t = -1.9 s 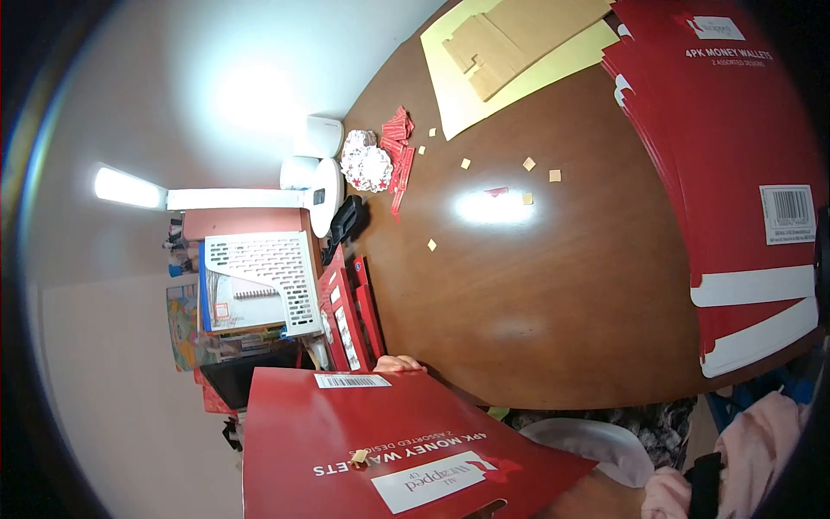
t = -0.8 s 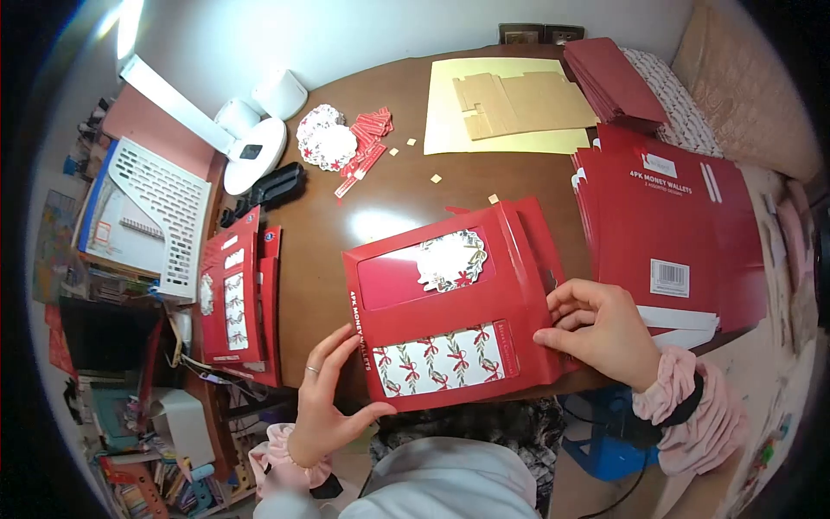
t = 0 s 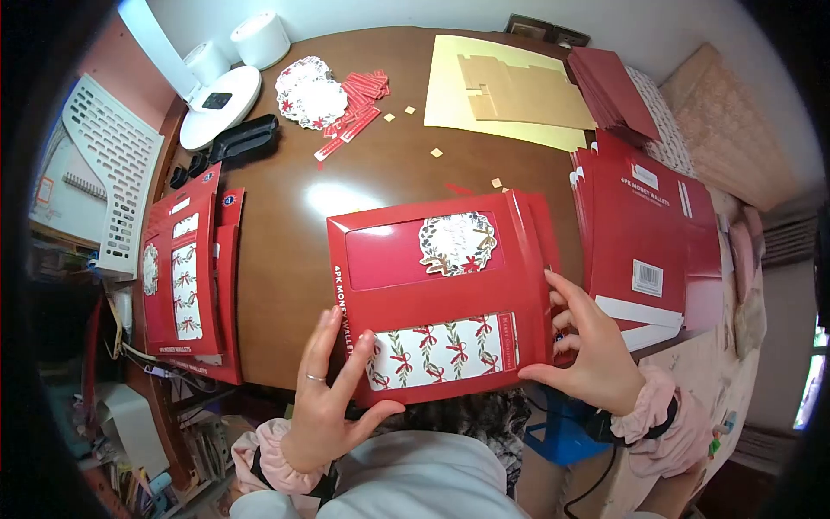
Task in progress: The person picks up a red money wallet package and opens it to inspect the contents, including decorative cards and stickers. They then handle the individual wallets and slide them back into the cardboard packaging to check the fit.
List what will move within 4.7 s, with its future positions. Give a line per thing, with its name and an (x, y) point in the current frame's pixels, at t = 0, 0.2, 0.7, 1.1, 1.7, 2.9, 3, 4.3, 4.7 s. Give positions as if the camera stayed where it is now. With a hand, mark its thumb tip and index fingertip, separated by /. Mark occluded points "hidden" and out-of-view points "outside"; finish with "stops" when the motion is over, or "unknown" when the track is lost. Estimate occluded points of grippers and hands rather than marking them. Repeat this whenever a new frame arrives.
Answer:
red money wallet package: (438, 296) (438, 294) (439, 291) (439, 289) (436, 297) (443, 318) (446, 317) (496, 253) (500, 270)
left hand: (400, 408)/(367, 336) (427, 418)/(437, 368) (486, 427)/(490, 349) (482, 429)/(484, 356) (408, 428)/(389, 359) (333, 341)/(316, 288) (329, 365)/(330, 326) (297, 290)/(290, 252) (297, 289)/(254, 238)
right hand: (523, 372)/(546, 279) (528, 359)/(543, 285) (529, 358)/(541, 288) (531, 355)/(541, 287) (542, 351)/(561, 279) (516, 400)/(511, 391) (509, 407)/(523, 382) (594, 309)/(599, 265) (602, 314)/(614, 268)

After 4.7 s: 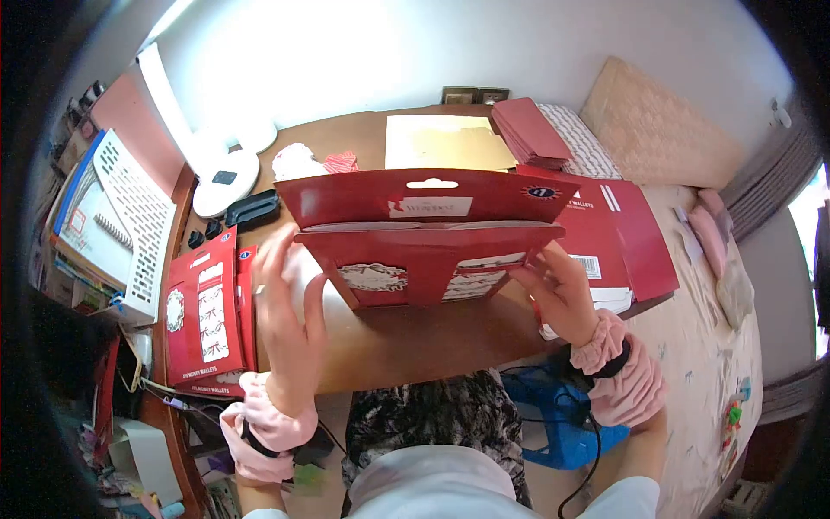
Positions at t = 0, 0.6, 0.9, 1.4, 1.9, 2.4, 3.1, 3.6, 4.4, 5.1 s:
red money wallet package: (428, 249) (440, 240) (438, 242) (438, 243) (443, 237) (441, 245) (445, 247) (442, 239) (444, 254) (456, 312)
left hand: (316, 279)/(294, 244) (425, 346)/(447, 307) (485, 356)/(511, 303) (490, 351)/(503, 283) (491, 362)/(506, 297) (488, 363)/(498, 299) (383, 275)/(358, 222) (381, 265)/(364, 221) (328, 267)/(273, 222) (365, 355)/(335, 329)
right hand: (514, 274)/(509, 240) (519, 277)/(517, 232) (523, 285)/(519, 240) (526, 287)/(518, 245) (520, 292)/(518, 247) (513, 294)/(512, 261) (495, 285)/(506, 247) (497, 273)/(503, 247) (550, 281)/(608, 224) (550, 323)/(565, 286)

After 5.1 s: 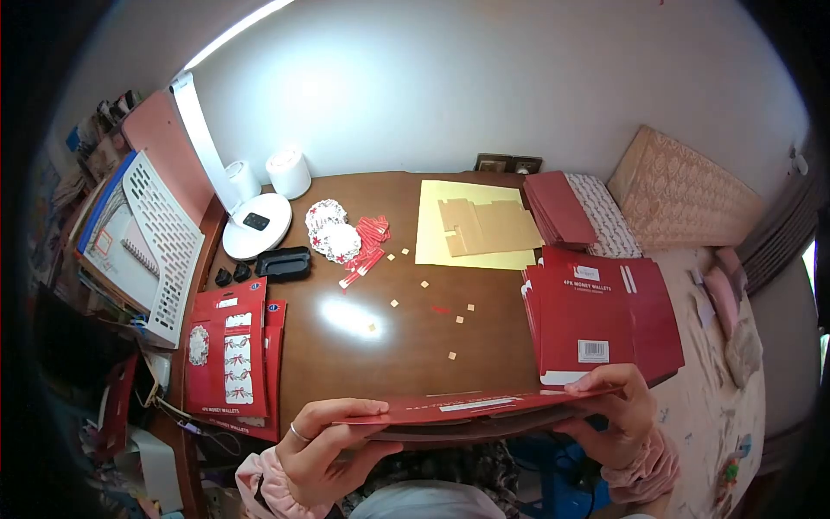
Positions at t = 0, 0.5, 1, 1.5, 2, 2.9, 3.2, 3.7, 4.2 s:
red money wallet package: (473, 419) (469, 412) (464, 405) (469, 390) (480, 389) (488, 395) (465, 398) (468, 392) (460, 403)
left hand: (394, 445)/(373, 428) (393, 428)/(363, 408) (437, 440)/(446, 427) (486, 421)/(497, 387) (483, 416)/(493, 396) (483, 433)/(502, 412) (458, 443)/(475, 439) (354, 399)/(341, 380) (364, 410)/(352, 390)
right hand: (551, 426)/(568, 400) (548, 418)/(562, 399) (545, 413)/(557, 391) (546, 409)/(556, 392) (560, 406)/(568, 387) (567, 405)/(576, 396) (569, 401)/(577, 393) (583, 387)/(584, 385) (584, 398)/(584, 395)

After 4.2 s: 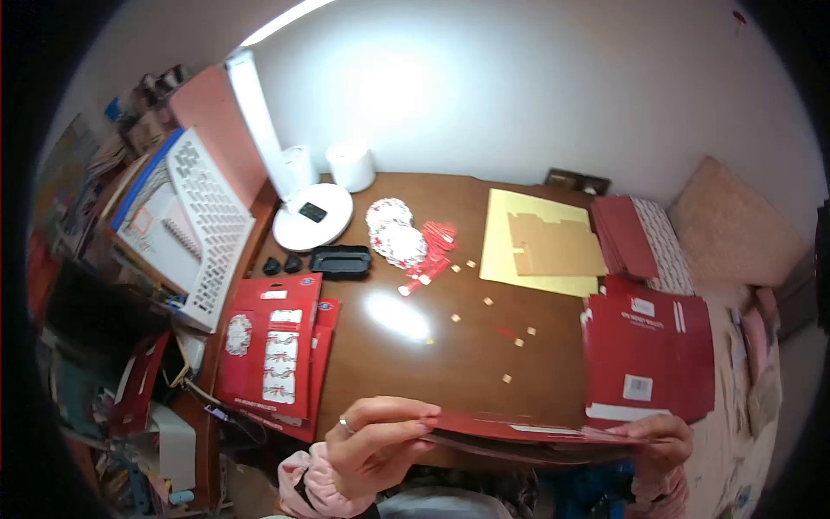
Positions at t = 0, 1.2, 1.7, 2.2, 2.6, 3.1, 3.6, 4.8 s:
red money wallet package: (525, 441) (530, 429) (530, 427) (532, 430) (532, 427) (538, 420) (554, 422) (557, 421)
left hand: (428, 441)/(423, 424) (422, 415)/(437, 411) (431, 422)/(438, 408) (439, 433)/(433, 413) (446, 433)/(436, 410) (584, 457)/(605, 423) (594, 454)/(618, 425) (592, 443)/(600, 425)
right hand: (633, 443)/(633, 440) (609, 440)/(617, 439) (607, 440)/(613, 429) (601, 443)/(614, 428) (599, 443)/(612, 429) (601, 439)/(615, 426) (612, 448)/(650, 420) (626, 429)/(636, 417)

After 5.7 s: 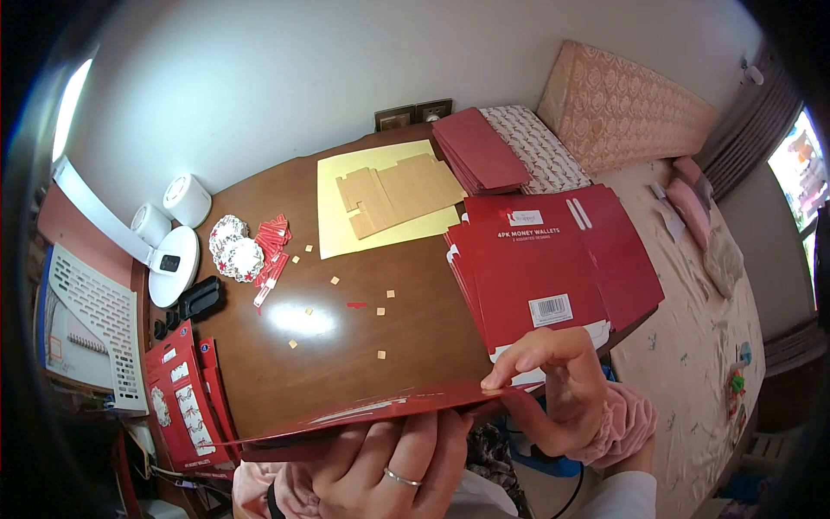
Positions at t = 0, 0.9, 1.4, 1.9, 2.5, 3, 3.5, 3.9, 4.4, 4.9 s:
red money wallet package: (376, 418) (361, 403) (364, 386) (357, 379) (349, 371) (350, 369) (350, 364) (350, 372) stops
left hand: (447, 429)/(439, 412) (395, 438)/(418, 406) (393, 436)/(402, 394) (327, 432)/(326, 398) (384, 422)/(381, 379) (388, 407)/(391, 381) (385, 404)/(393, 387) (383, 415)/(395, 390) (378, 421)/(397, 382) (382, 430)/(400, 395)
right hand: (501, 392)/(520, 362) (505, 380)/(488, 363) (472, 427)/(455, 411) (456, 411)/(429, 385) (462, 414)/(428, 386) (465, 420)/(434, 391) (460, 417)/(439, 387) (460, 421)/(441, 390) (463, 429)/(443, 395) (467, 436)/(447, 403)

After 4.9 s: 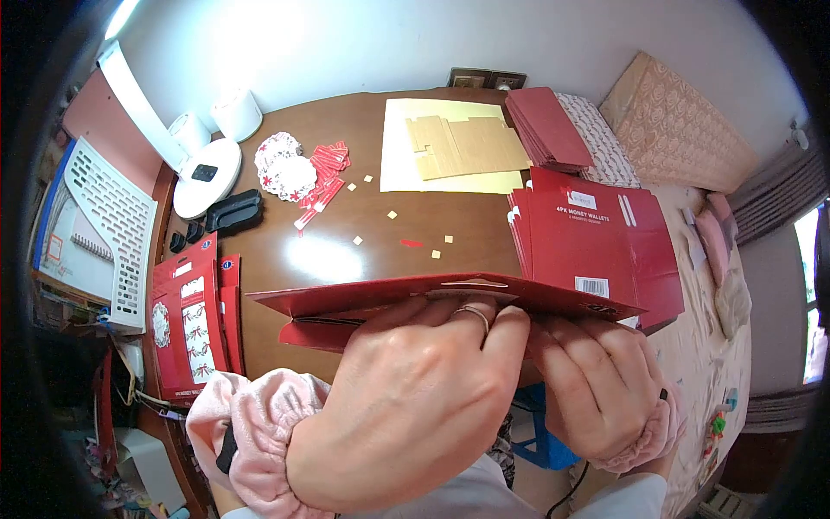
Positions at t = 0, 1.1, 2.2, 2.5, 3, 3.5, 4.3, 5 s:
red money wallet package: (445, 297) (440, 307) (435, 374) (440, 388) (431, 387) (442, 382) stops
left hand: (473, 363)/(505, 322) (459, 369)/(508, 326) (389, 413)/(381, 380) (391, 439)/(381, 416) (385, 440)/(377, 424) (387, 440)/(370, 432) (384, 451)/(391, 391) (384, 448)/(393, 390)
right hand: (548, 381)/(542, 339) (552, 372)/(542, 329) (454, 399)/(433, 366) (455, 422)/(443, 387) (447, 419)/(428, 394) (478, 414)/(443, 389) (471, 424)/(442, 387) (444, 428)/(445, 387)

